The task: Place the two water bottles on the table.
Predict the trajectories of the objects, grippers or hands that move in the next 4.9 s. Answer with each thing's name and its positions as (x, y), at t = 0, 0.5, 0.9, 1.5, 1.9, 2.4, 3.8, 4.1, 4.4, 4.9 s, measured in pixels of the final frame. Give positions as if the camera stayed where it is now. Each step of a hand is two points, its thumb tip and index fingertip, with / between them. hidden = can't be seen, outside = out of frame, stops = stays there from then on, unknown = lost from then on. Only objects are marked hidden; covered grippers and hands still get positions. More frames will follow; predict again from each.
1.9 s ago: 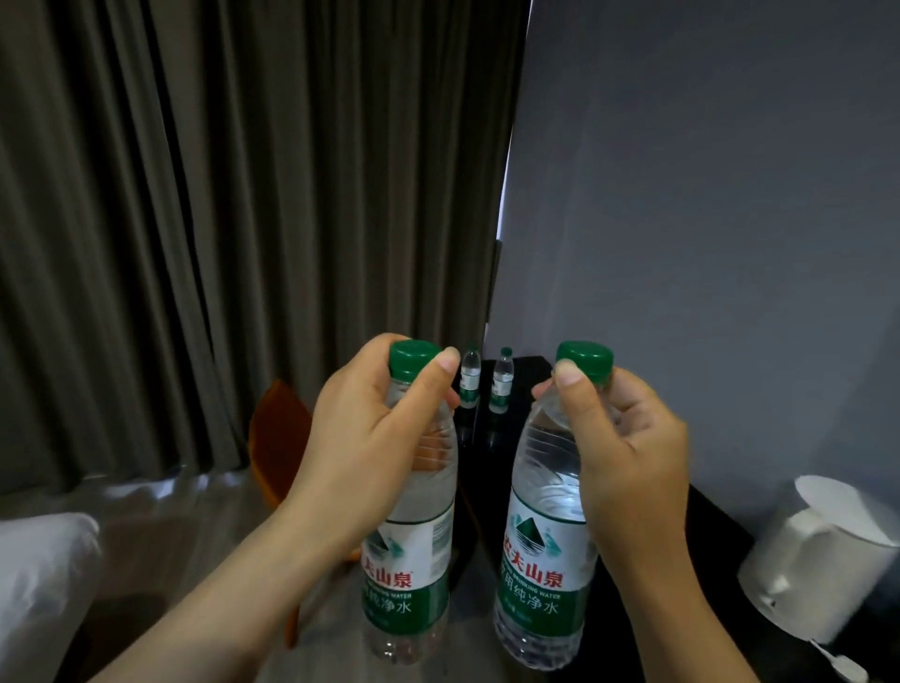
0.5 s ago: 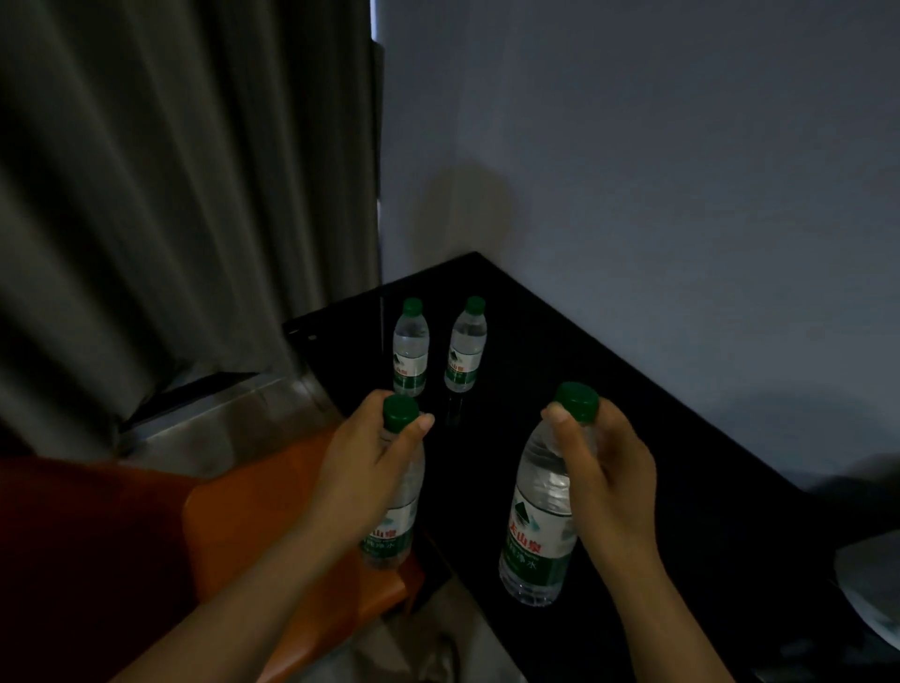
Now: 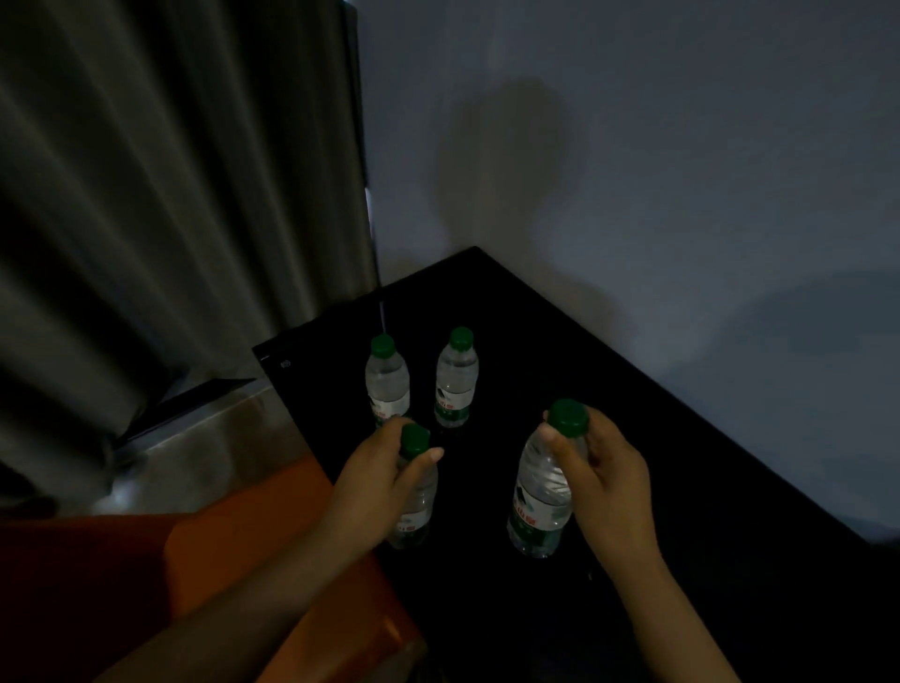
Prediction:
green-capped water bottle: (413, 490) (436, 426) (440, 418) (445, 413) (444, 412) (445, 414) (440, 428) (440, 428) hidden hidden
green-capped water bottle: (546, 482) (547, 472) (537, 486) (507, 449) (500, 434) (499, 434) (499, 434) (499, 434) (499, 434) hidden
left hand: (435, 445)/(419, 452) (449, 388)/(441, 385) (452, 386)/(446, 383) (457, 384)/(445, 378) (456, 386)/(445, 379) (455, 387)/(448, 382) outside/(560, 659) outside outside unknown
right hand: (549, 432)/(545, 417) (546, 429)/(551, 408) (536, 448)/(541, 420) (502, 415)/(502, 395) (499, 403)/(501, 382) (513, 436)/(529, 410) outside outside outside unknown

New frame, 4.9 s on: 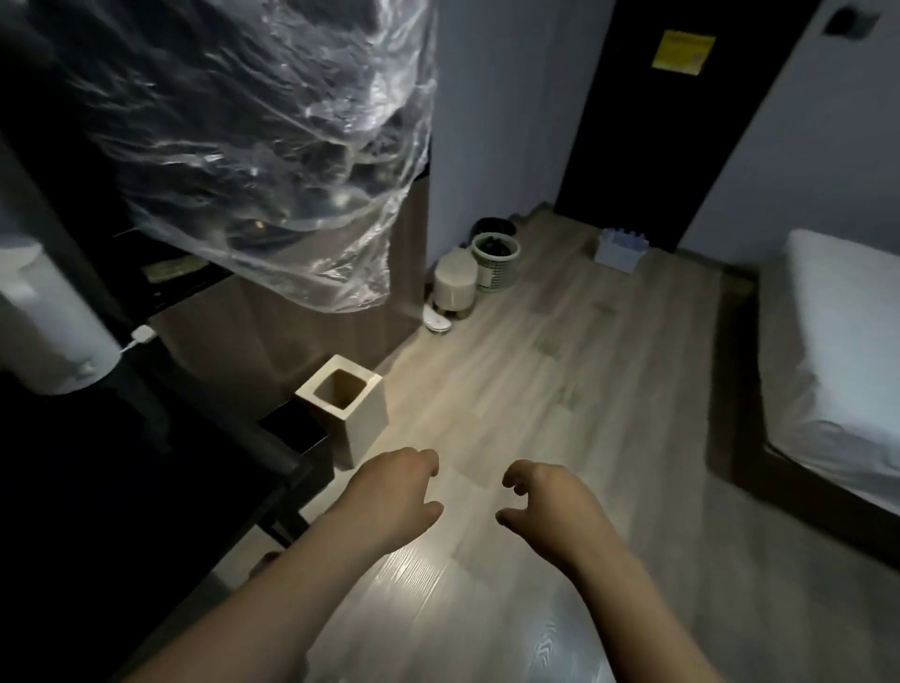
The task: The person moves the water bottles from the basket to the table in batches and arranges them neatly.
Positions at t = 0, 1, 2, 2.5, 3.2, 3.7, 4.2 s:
left hand: (445, 492)/(440, 460) (589, 265)/(584, 256) (616, 170)/(614, 167) (608, 143)/(607, 142) (646, 128)/(643, 128) (654, 121)/(653, 122) (667, 123)/(667, 123)
right hand: (502, 510)/(501, 475) (624, 283)/(631, 274) (637, 185)/(642, 180) (623, 161)/(629, 159) (661, 143)/(665, 141) (667, 136)/(670, 135) (678, 135)/(681, 133)

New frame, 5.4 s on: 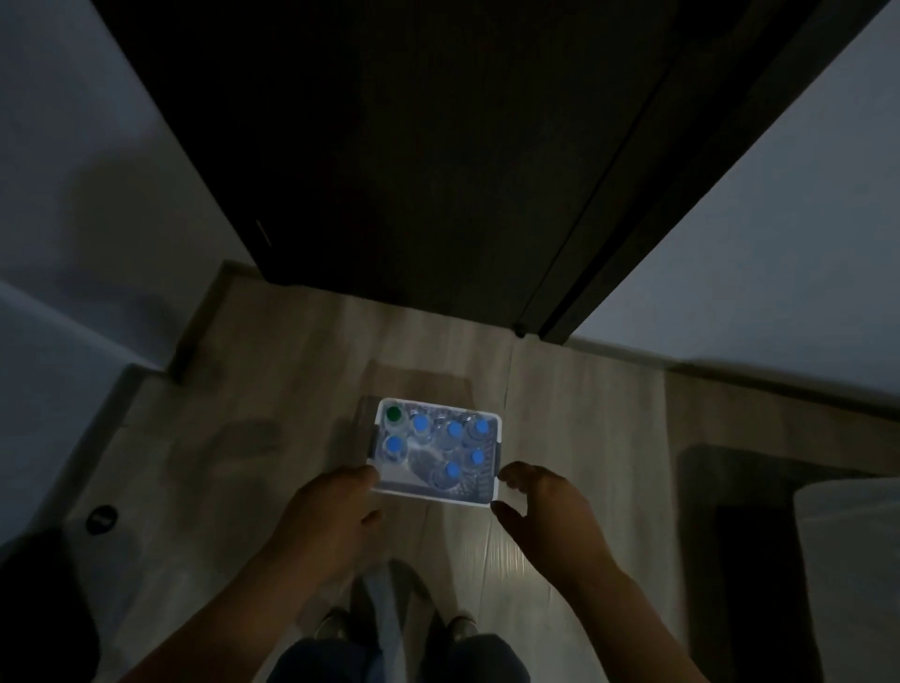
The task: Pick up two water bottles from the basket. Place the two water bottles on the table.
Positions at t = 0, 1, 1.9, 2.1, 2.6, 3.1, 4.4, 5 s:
green-capped water bottle: (395, 424) (395, 424) (396, 423) (396, 422) (397, 409) (408, 409) hidden hidden
blue-capped water bottle: (451, 438) (451, 438) (448, 440) (449, 441) (455, 435) (464, 420) hidden hidden
left hand: (389, 502)/(385, 478) (402, 434)/(394, 409) (398, 428)/(390, 421) (398, 424)/(393, 416) (403, 403)/(397, 388) (412, 379)/(417, 372) unknown
right hand: (488, 501)/(492, 470) (447, 439)/(455, 419) (446, 437)/(449, 422) (451, 435)/(451, 427) (460, 420)/(465, 409) (481, 391)/(482, 380) unknown

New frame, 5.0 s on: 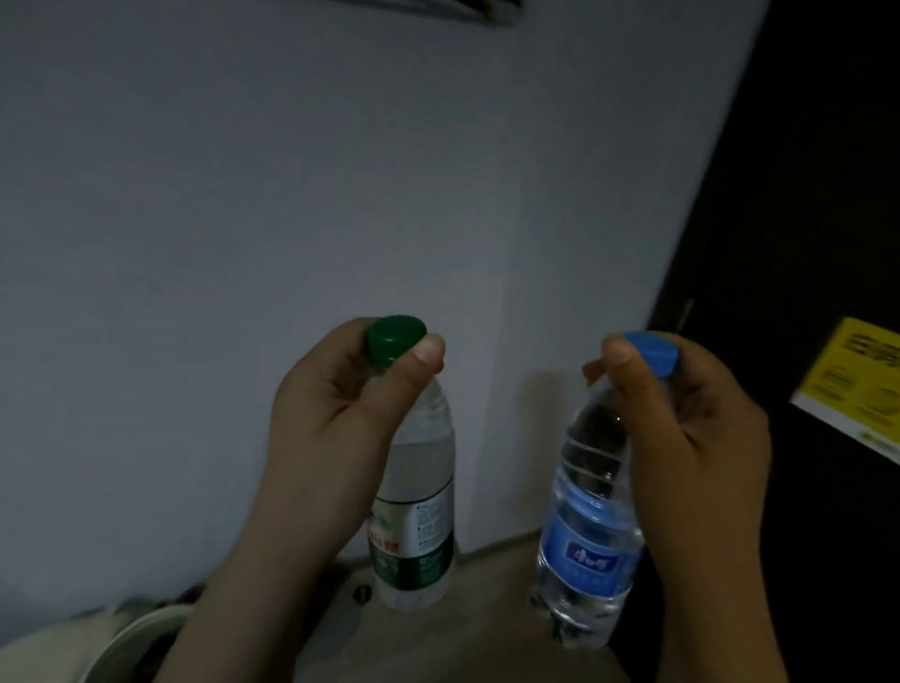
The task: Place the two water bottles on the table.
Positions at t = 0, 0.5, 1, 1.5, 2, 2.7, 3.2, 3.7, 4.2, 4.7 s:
green-capped water bottle: (411, 468) outside hidden hidden hidden hidden hidden hidden hidden hidden
blue-capped water bottle: (598, 496) outside hidden hidden hidden hidden hidden hidden hidden hidden
left hand: (430, 338)/(437, 353) outside unknown
right hand: (631, 346)/(609, 347) outside unknown

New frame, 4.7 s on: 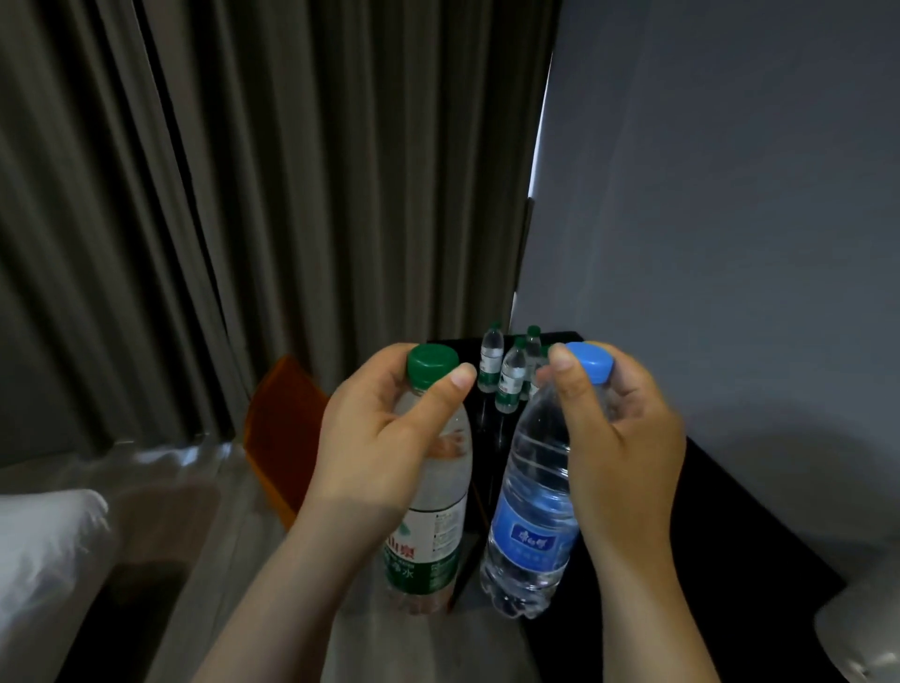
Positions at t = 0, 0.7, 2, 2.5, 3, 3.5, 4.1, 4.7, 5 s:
green-capped water bottle: (429, 482) (448, 357) (488, 377) stops
blue-capped water bottle: (541, 486) (506, 358) (538, 383) (531, 383) (525, 378) (517, 378) (520, 391) stops
left hand: (466, 366)/(461, 371) (462, 292)/(461, 301) (500, 349)/(502, 342) (496, 355)/(499, 350) (495, 356)/(498, 351) (495, 356)/(496, 352) (496, 356)/(493, 354) (484, 372)/(493, 365) (501, 394)/(515, 390)
right hand: (563, 350)/(551, 363) (509, 296)/(514, 299) (538, 360)/(544, 357) (533, 367)/(539, 358) (525, 361)/(531, 355) (518, 359)/(525, 357) (521, 397)/(536, 392) (508, 414)/(524, 410) (524, 426)/(540, 430)

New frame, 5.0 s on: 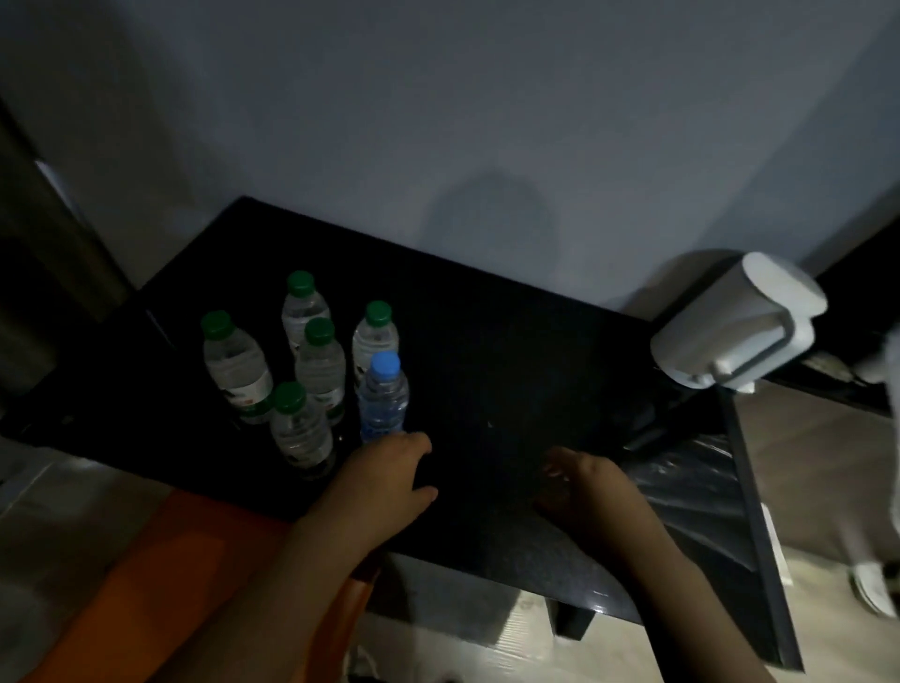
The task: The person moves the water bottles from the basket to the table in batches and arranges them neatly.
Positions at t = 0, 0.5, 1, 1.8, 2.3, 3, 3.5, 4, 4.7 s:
left hand: (443, 480)/(438, 441) (667, 578)/(670, 539) outside outside outside outside outside outside outside
right hand: (534, 496)/(537, 469) (746, 638)/(757, 593) outside outside outside outside outside outside outside

